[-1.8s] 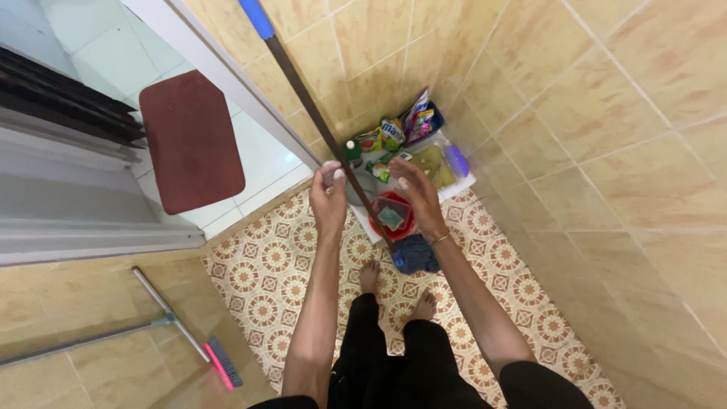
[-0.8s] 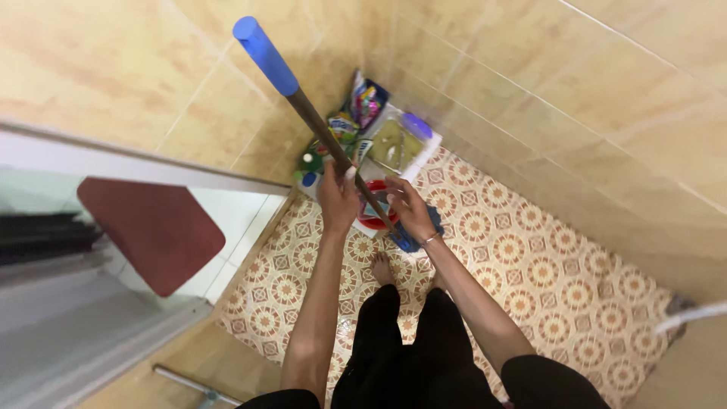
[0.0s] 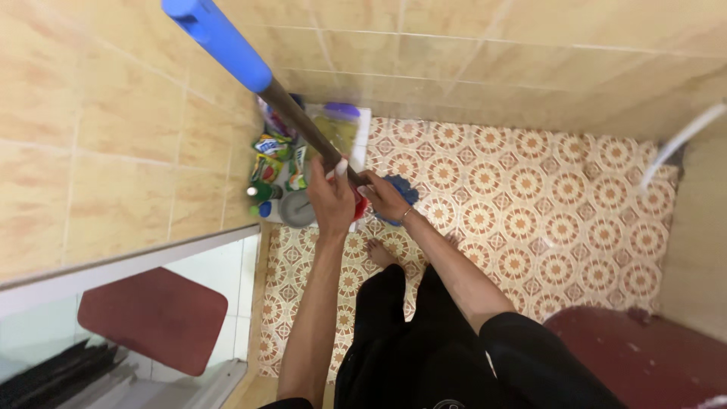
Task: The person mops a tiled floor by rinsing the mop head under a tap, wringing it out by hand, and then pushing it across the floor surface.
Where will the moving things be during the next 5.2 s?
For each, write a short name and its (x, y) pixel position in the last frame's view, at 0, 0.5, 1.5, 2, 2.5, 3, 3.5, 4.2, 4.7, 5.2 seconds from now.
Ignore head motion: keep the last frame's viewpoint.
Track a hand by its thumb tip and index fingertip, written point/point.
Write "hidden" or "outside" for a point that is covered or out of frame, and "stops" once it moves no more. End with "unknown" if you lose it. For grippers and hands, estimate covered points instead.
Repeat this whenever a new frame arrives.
blue string mop with brown pole: (338, 162) (424, 153) (621, 182) (622, 156) (629, 149) (715, 183) outside (682, 151) (670, 142) (667, 144)
left hand: (342, 160)/(336, 151) (427, 139)/(422, 133) (631, 184)/(641, 163) (646, 118)/(640, 117) (660, 62)/(637, 103) outside outside/(720, 156) (690, 156)/(687, 152) (699, 164)/(695, 159) (697, 162)/(692, 158)
right hand: (361, 188)/(355, 178) (428, 173)/(426, 163) (615, 201)/(620, 189) (607, 184)/(618, 175) (601, 183)/(608, 174) (671, 206)/(686, 196) (668, 228)/(690, 209) outside outside outside

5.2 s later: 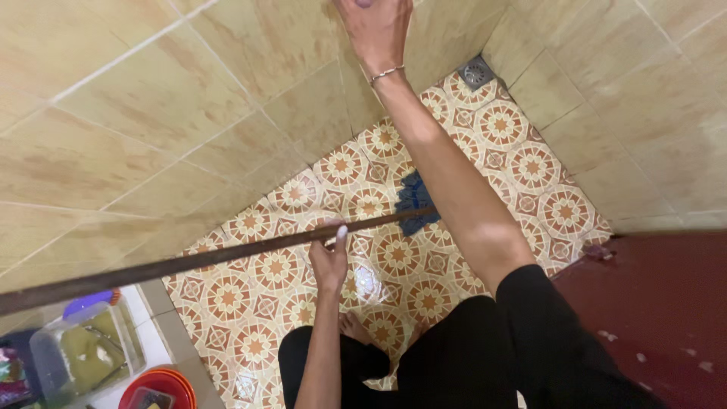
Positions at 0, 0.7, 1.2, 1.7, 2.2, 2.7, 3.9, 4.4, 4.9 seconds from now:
blue string mop with brown pole: (295, 239) (292, 246) (295, 236) (299, 250) (255, 273) (277, 313) (374, 294) (367, 265) (359, 249)
metal cross-shaped tap handle: hidden (354, 17) (351, 43) (347, 57) (333, 75) (333, 75) (333, 75) hidden hidden
left hand: (345, 227)/(341, 221) (355, 231)/(348, 224) (351, 226)/(344, 217) (353, 237)/(345, 229) (282, 246)/(286, 239) (130, 407)/(155, 383) (395, 294)/(397, 280) (380, 270)/(381, 255) (389, 245)/(382, 239)
right hand: outside/(363, 3) (336, 20)/outside (341, 35)/outside (337, 47)/(339, 2) (372, 149)/(395, 115) (332, 265)/(328, 266) (407, 263)/(399, 265) (423, 248)/(413, 247) (451, 221)/(448, 220)

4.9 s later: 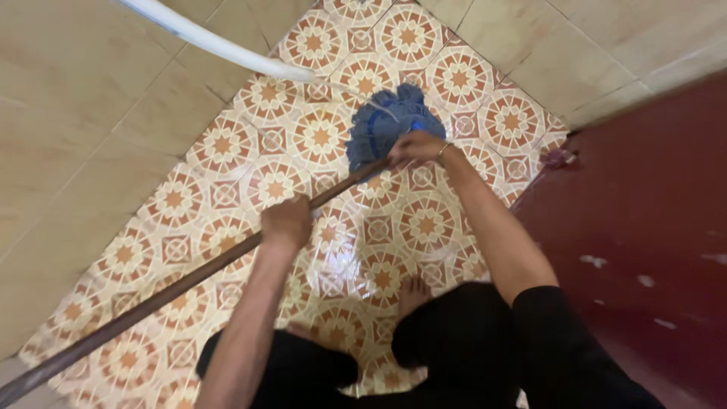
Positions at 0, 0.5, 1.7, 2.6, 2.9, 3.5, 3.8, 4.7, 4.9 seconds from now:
blue string mop with brown pole: (267, 233) (279, 219) (278, 238) (279, 237) (277, 239) (276, 232) (280, 240) (266, 224) (268, 228)
left hand: (308, 212)/(298, 207) (286, 224)/(281, 219) (316, 233)/(294, 240) (312, 231)/(289, 239) (310, 233)/(287, 244) (303, 233)/(279, 239) (305, 237)/(281, 244) (294, 219)/(266, 232) (297, 221)/(271, 236)
right hand: (395, 153)/(392, 156) (400, 158)/(427, 122) (401, 146)/(415, 111) (394, 136)/(418, 103) (398, 141)/(402, 111) (417, 117)/(416, 119) (397, 150)/(411, 111) (401, 168)/(407, 110) (398, 175)/(402, 118)

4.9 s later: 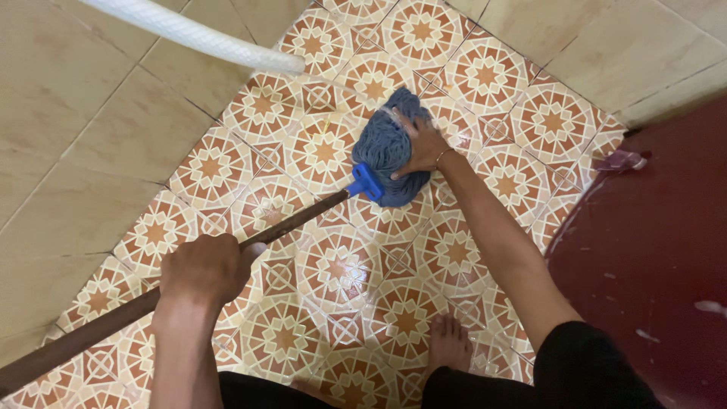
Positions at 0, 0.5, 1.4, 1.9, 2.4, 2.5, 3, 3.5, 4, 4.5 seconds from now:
blue string mop with brown pole: (225, 257) (234, 246) (242, 248) (256, 250) (248, 239) (248, 238) (248, 234) (269, 235) (254, 234) (252, 227)
left hand: (263, 246)/(232, 266) (270, 236)/(241, 255) (279, 239)/(251, 256) (290, 236)/(264, 256) (280, 224)/(254, 240) (281, 224)/(255, 240) (279, 218)/(253, 231) (296, 226)/(271, 241) (283, 223)/(257, 240) (281, 217)/(256, 229)
right hand: (398, 180)/(398, 112) (393, 163)/(414, 132) (406, 126)/(413, 110) (407, 132)/(417, 117) (412, 172)/(423, 105) (416, 193)/(421, 117) (402, 147)/(420, 111) (406, 142)/(420, 106) (399, 146)/(420, 88) (405, 144)/(412, 107)

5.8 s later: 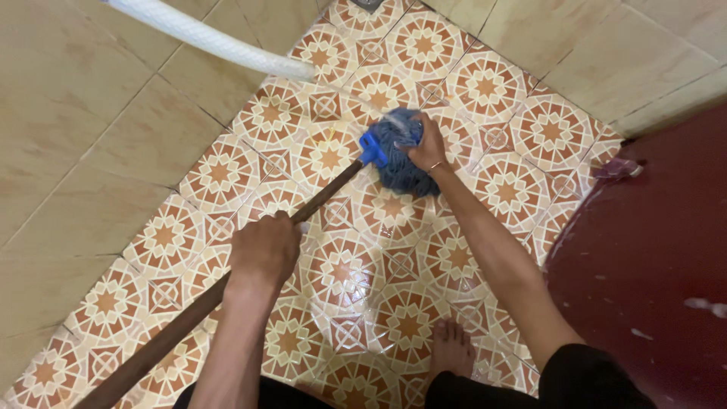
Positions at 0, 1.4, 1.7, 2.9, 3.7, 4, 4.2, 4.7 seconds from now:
blue string mop with brown pole: (270, 241) (242, 247) (219, 248) (180, 282) (136, 343) (100, 390) outside outside
left hand: (300, 227)/(279, 238) (271, 233)/(261, 229) (266, 234)/(249, 230) (226, 259)/(224, 252) (179, 298)/(186, 290) (143, 348)/(148, 331) (99, 391)/(107, 370) outside
right hand: (397, 147)/(413, 120) (397, 108)/(391, 113) (369, 101)/(371, 113) (298, 64)/(302, 65) outside outside outside outside

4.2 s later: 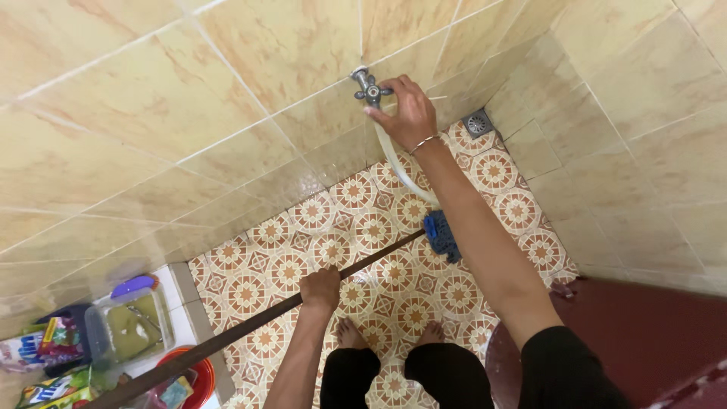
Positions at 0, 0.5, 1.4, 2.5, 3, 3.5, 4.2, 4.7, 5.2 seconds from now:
blue string mop with brown pole: (312, 292) (307, 308) (294, 395) outside outside outside outside outside outside
metal cross-shaped tap handle: (373, 93) (370, 102) (315, 124) stops
left hand: (331, 283)/(332, 275) (328, 304)/(327, 292) outside outside outside outside outside outside outside
right hand: (368, 109)/(380, 85) (364, 123)/(381, 98) (364, 294)/(369, 264) outside outside outside outside outside outside

